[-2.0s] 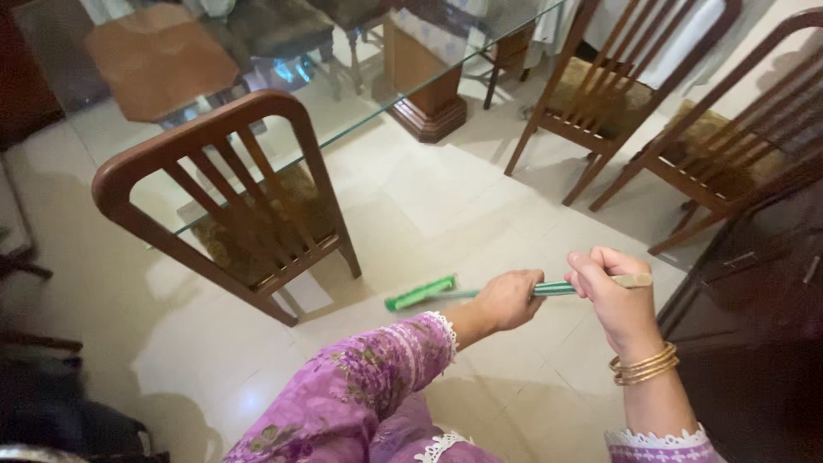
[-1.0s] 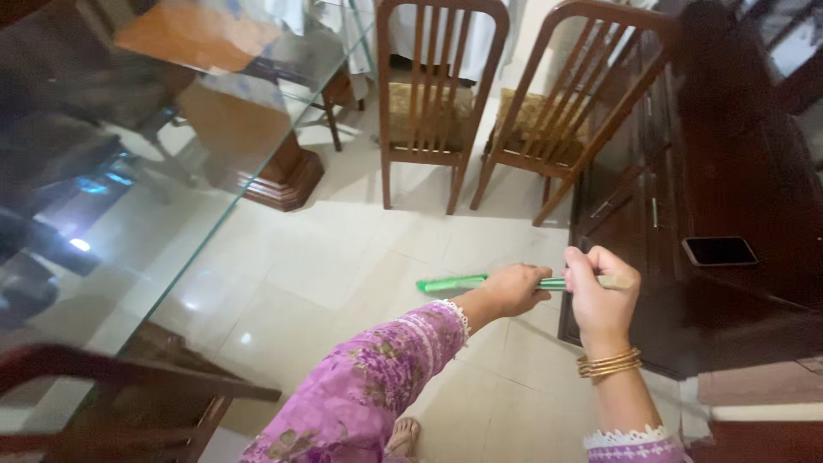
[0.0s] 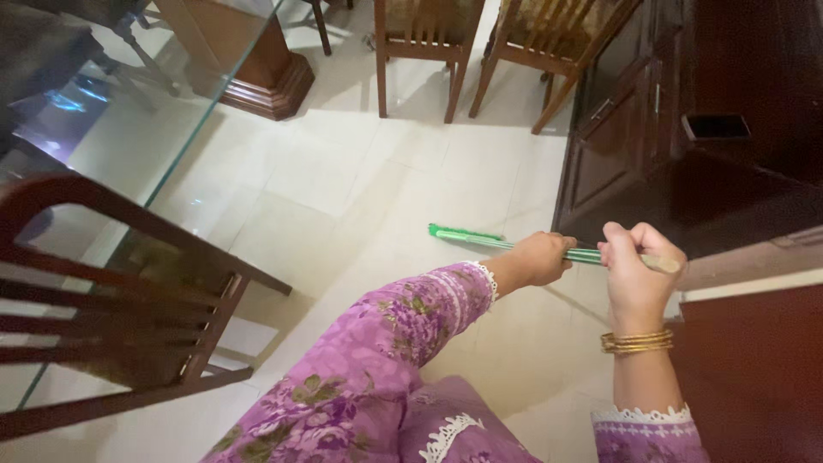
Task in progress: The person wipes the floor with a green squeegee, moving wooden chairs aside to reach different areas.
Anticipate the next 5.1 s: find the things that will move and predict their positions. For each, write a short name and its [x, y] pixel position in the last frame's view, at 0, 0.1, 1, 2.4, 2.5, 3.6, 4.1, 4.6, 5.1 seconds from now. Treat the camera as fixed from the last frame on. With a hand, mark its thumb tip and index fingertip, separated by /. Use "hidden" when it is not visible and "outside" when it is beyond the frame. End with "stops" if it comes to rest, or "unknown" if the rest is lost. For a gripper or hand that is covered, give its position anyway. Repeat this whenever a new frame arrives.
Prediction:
green squeegee with long handle: [512, 246] [521, 274] [650, 297] [719, 408] [725, 421] [380, 242] [284, 220] [354, 262] [461, 269]
left hand: [568, 265]/[569, 251] [583, 293]/[582, 281] [636, 309]/[646, 286] [688, 402]/[690, 384] [691, 417]/[691, 398] [399, 249]/[396, 236] [358, 221]/[354, 212] [438, 240]/[432, 230] [469, 280]/[464, 264]
right hand: [611, 224]/[620, 256] [634, 258]/[646, 293] [730, 270]/[731, 312] outside outside [384, 202]/[394, 242] [328, 193]/[344, 223] [439, 192]/[453, 225] [459, 206]/[487, 256]

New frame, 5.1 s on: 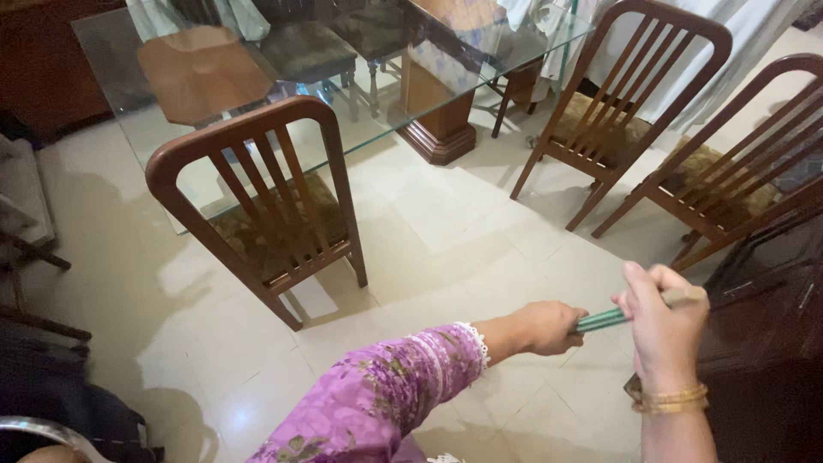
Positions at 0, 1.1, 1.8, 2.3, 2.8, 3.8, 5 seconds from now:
green squeegee with long handle: [592, 323] [625, 413] outside outside outside outside outside
left hand: [581, 345]/[579, 333] [612, 424]/[622, 418] outside outside outside outside outside
right hand: [629, 265]/[639, 303] [723, 371]/[718, 413] outside outside outside outside outside

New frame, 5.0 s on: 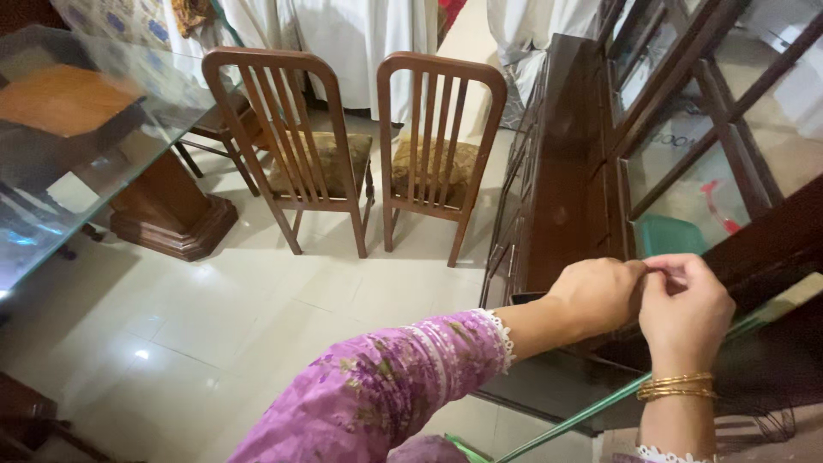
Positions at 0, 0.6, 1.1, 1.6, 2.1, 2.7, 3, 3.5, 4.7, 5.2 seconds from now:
left hand: [642, 288]/[637, 277] [469, 198]/[474, 196] [347, 120]/[351, 118] [302, 66]/[302, 49] [321, 83]/[317, 71] [326, 80]/[316, 73] [329, 77]/[317, 71] [333, 74]/[322, 70] [313, 62]/[309, 46] [335, 71]/[341, 52]
right hand: [654, 268]/[653, 268] [476, 183]/[478, 176] [348, 105]/[348, 99] [320, 74]/[329, 42] [330, 93]/[335, 80] [327, 81]/[336, 70] [324, 77]/[336, 68] [332, 81]/[346, 72] [326, 54]/[329, 53] [343, 68]/[353, 52]

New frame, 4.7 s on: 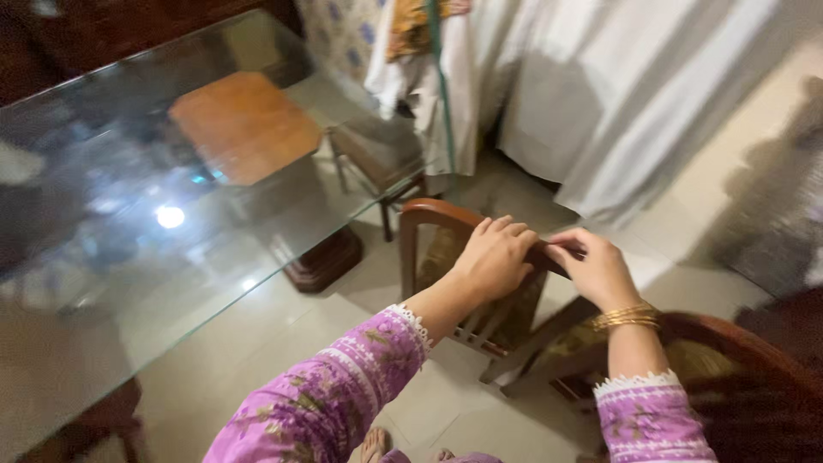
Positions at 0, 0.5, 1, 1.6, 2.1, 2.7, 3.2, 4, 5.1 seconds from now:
wooden slat-back chair with cushioned seat: [688, 367] [688, 367] [688, 367] [688, 367] [695, 430] [672, 387] [681, 355] [715, 275] [634, 216]
left hand: [529, 269]/[531, 241] [559, 289]/[580, 259] [470, 250]/[483, 241] [548, 336]/[564, 299] [725, 398]/[714, 332] [742, 330]/[717, 293] [748, 273]/[729, 248] [806, 176]/[787, 163] [642, 137]/[643, 135]
right hand: [551, 249]/[555, 241] [575, 291]/[600, 264] [539, 301]/[565, 292] [564, 364]/[598, 339] outside outside outside outside [784, 168]/[779, 187]

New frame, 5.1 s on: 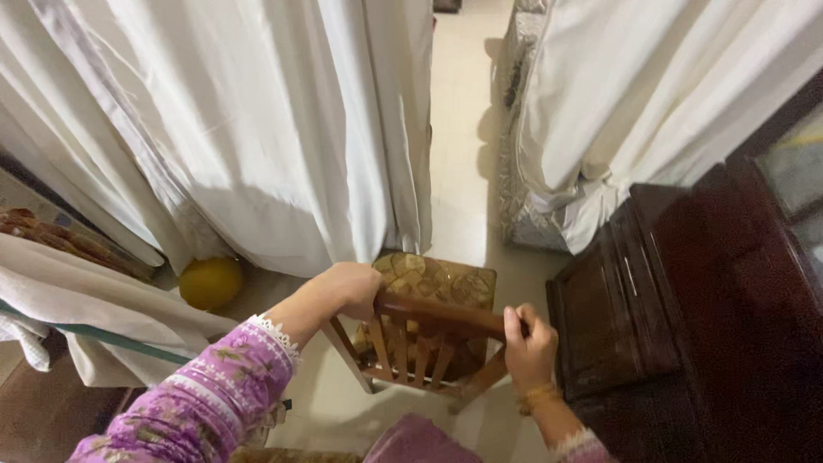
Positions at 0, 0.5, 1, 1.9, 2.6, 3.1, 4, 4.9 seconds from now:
wooden slat-back chair with cushioned seat: [424, 334] [404, 342] [386, 349] [401, 352] stops
left hand: [362, 320]/[365, 307] [337, 329]/[343, 313] [442, 400]/[443, 355] outside outside unknown
right hand: [511, 310]/[518, 327] [475, 334]/[483, 351] [450, 342]/[452, 343] outside outside unknown

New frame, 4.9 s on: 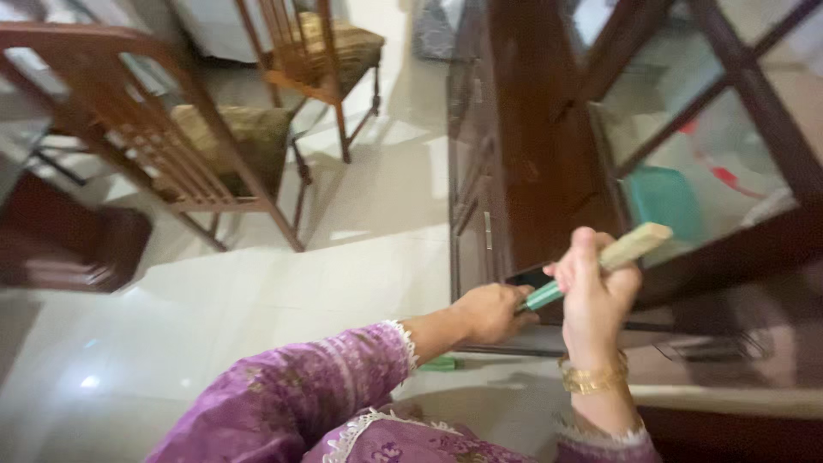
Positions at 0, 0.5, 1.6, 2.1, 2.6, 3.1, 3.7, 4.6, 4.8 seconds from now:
green squeegee with long handle: [538, 300] [366, 241] [123, 234] [201, 235] [89, 248] [17, 285] [158, 288] outside outside
left hand: [534, 323]/[525, 306] [386, 260]/[380, 240] [182, 238]/[180, 227] [251, 238]/[245, 229] [158, 253]/[156, 241] [81, 291]/[80, 280] [221, 282]/[222, 274] [67, 349]/[72, 336] [53, 373]/[51, 361]
right hand: [577, 231]/[569, 257] [374, 172]/[379, 210] [130, 207]/[145, 225] [211, 190]/[231, 213] [135, 225]/[151, 242] [58, 282]/[68, 292] [209, 258]/[219, 276] [35, 352]/[42, 365] [8, 382]/[33, 392]

